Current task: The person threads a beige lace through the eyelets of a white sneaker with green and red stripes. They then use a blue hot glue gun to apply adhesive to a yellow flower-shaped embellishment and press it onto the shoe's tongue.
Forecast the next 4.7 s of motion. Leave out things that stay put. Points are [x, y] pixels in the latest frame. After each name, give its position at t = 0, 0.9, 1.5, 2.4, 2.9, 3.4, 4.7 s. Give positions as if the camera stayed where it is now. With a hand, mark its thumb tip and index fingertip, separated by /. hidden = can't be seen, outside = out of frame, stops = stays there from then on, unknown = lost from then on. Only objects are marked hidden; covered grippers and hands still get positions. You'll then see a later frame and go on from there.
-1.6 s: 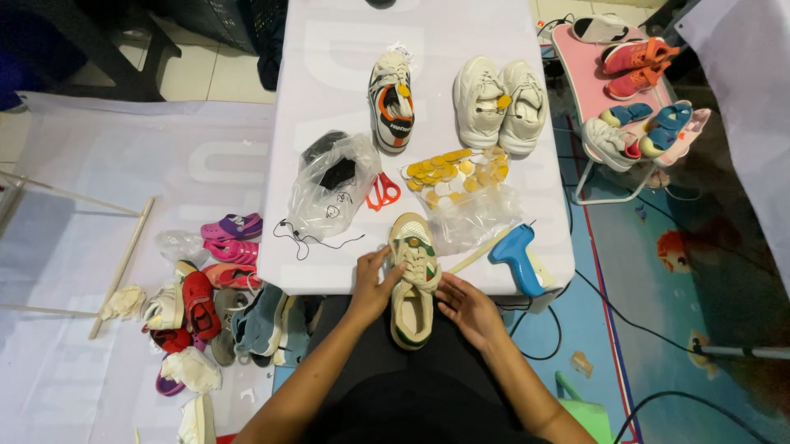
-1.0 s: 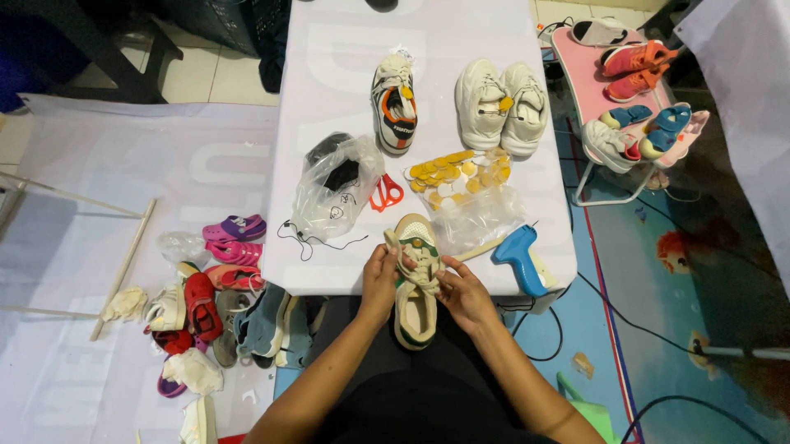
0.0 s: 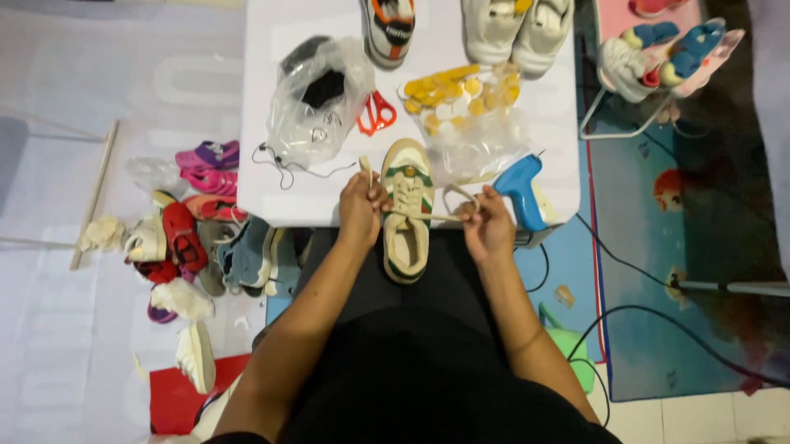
left hand: [364, 172]/[377, 176] [353, 190]/[360, 190] [333, 189]/[347, 192] [368, 204]/[378, 202] [359, 205]/[364, 201] [353, 203]/[354, 192] [341, 202]/[336, 202]
right hand: [478, 197]/[486, 190] [438, 229]/[439, 207] [449, 219]/[451, 214] [410, 243]/[433, 205] [418, 237]/[433, 215] [438, 224]/[441, 220] [474, 208]/[496, 204]

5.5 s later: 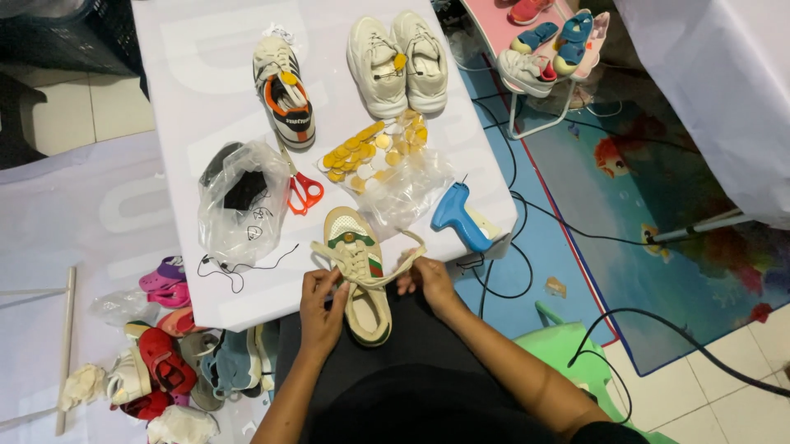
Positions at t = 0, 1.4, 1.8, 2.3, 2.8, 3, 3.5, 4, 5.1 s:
left hand: [342, 284]/[341, 263] [339, 267]/[347, 249] [365, 285]/[367, 260] [369, 287]/[368, 272] [362, 279]/[363, 277] [361, 278]/[361, 274] [358, 289]/[341, 254] [302, 288]/[300, 277] [339, 281]/[334, 271]
right hand: [413, 255]/[401, 271] [390, 267]/[383, 263] [389, 252]/[391, 254] [370, 265]/[366, 262] [437, 229]/[428, 220] [465, 219]/[458, 212] [445, 233]/[443, 220] [399, 271]/[396, 267] [405, 286]/[405, 282]

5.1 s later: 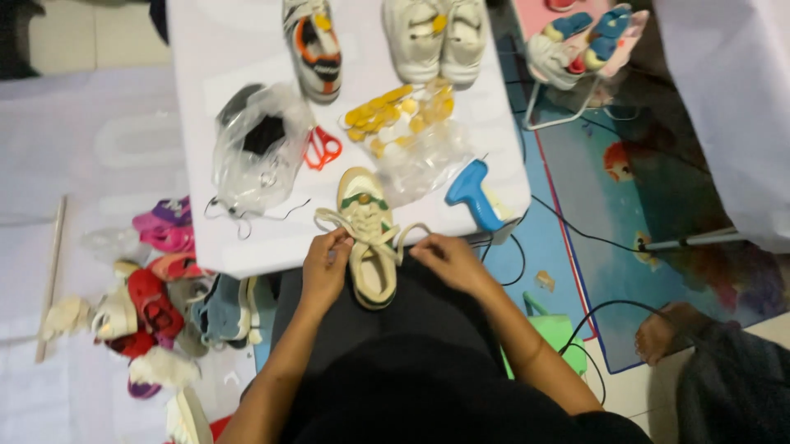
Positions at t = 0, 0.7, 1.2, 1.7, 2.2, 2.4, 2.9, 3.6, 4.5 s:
beige shoelace: [367, 232] [372, 235] [366, 237] [369, 239] [383, 240] [385, 239] [374, 254] [364, 249] [368, 244]
left hand: [350, 240]/[345, 229] [367, 237]/[356, 239] [343, 225]/[350, 205] [348, 217]/[354, 200] [385, 247]/[393, 232] [390, 248]/[395, 236] [380, 241]/[393, 233] [379, 251]/[387, 240] [367, 236]/[377, 221]
right hand: [416, 253]/[415, 250] [371, 297]/[370, 294] [384, 265]/[384, 236] [408, 246]/[404, 251] [420, 227]/[411, 231] [415, 221]/[408, 222] [397, 282]/[379, 264] [379, 246]/[371, 228] [378, 248]/[380, 238]

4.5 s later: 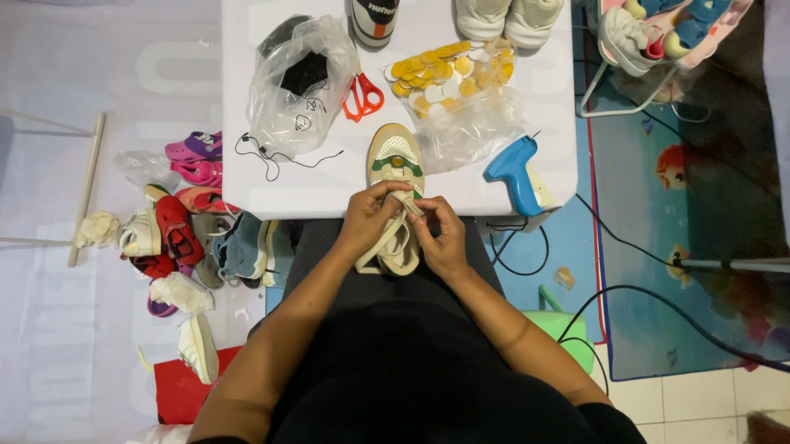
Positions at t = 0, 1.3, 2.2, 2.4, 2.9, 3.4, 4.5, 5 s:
white sneaker with green and red stripes: [395, 197] [395, 197] [395, 197] [395, 197] [395, 197] [395, 197] [396, 191] [394, 166]
beige shoelace: [400, 206] [395, 197] [393, 198] [392, 200] [389, 194] [391, 193] [391, 187] [388, 160]
left hand: [400, 197]/[413, 184] [353, 163]/[343, 157] [349, 163]/[351, 155] [350, 170]/[343, 159] [385, 237]/[388, 227] [403, 253]/[407, 234] [393, 268]/[392, 242] [395, 238]/[394, 208]
right hand: [410, 213]/[413, 202] [426, 237]/[424, 232] [428, 233]/[429, 231] [427, 246]/[427, 238] [405, 249]/[398, 239] [405, 251]/[405, 244] [394, 268]/[401, 254] [396, 242]/[402, 212]

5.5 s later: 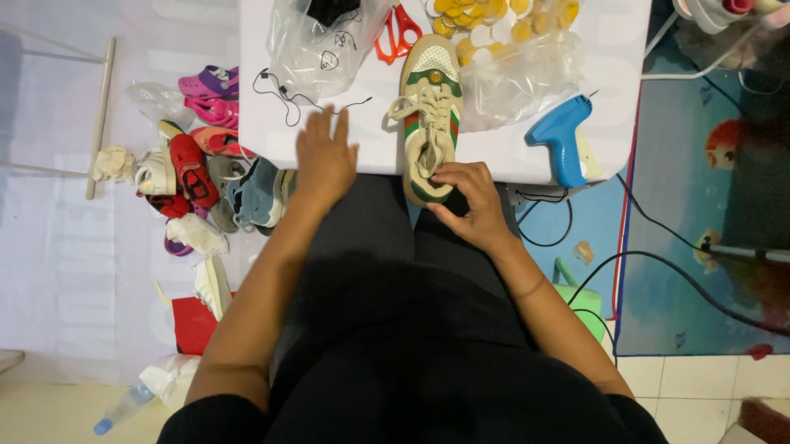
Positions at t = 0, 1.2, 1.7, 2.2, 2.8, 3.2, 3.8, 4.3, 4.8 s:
clear plastic bag of yellow tags: [506, 54] [506, 54] [512, 45] [515, 46] [515, 51] [516, 50] [516, 52] [517, 58] [521, 62]
left hand: [355, 148]/[344, 113] [383, 154]/[377, 128] [483, 158]/[499, 109] [484, 152]/[491, 102] [478, 144]/[483, 112] [481, 147]/[489, 99] [483, 154]/[486, 117] [485, 156]/[484, 127] [484, 151]/[485, 110]
right hand: [426, 202]/[433, 179] [514, 131]/[510, 111] [487, 124]/[479, 106] [487, 129]/[485, 103] [474, 141]/[471, 115] [491, 113]/[489, 117] [484, 112]/[486, 124] [480, 118]/[482, 117] [498, 140]/[498, 132]

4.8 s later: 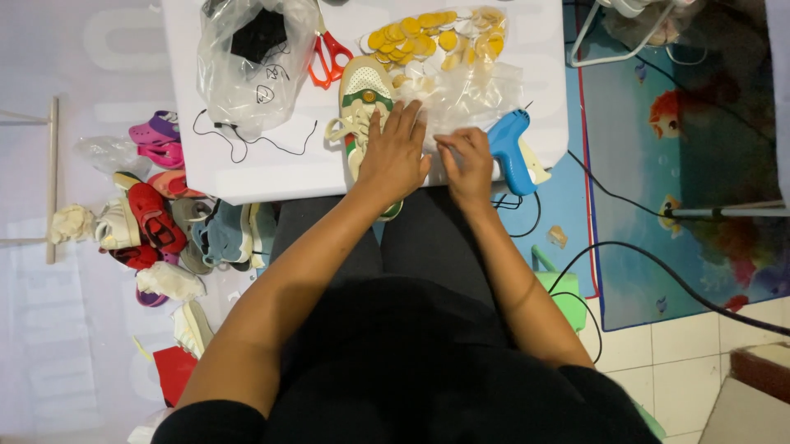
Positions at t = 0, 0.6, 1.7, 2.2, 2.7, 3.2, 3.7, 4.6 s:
blue tagging gun: [509, 146] [509, 146] [507, 151] [478, 185] [466, 209] [440, 226] stops
round yellow tag: [441, 139] [433, 177] [392, 168] [383, 169] [379, 170] [380, 174] [384, 176] [386, 175]
left hand: [430, 156]/[424, 118] [435, 190]/[443, 169] [384, 172]/[387, 149] [377, 169]/[386, 152] [373, 173]/[374, 159] [374, 178]/[375, 163] [380, 180]/[379, 165] [379, 183]/[383, 163]
right hand: [440, 144]/[438, 137] [446, 171]/[445, 171] [497, 176]/[522, 142] [482, 222]/[475, 165] [458, 245]/[445, 199] [429, 259]/[426, 196] [426, 255]/[426, 193] [422, 253]/[425, 192]

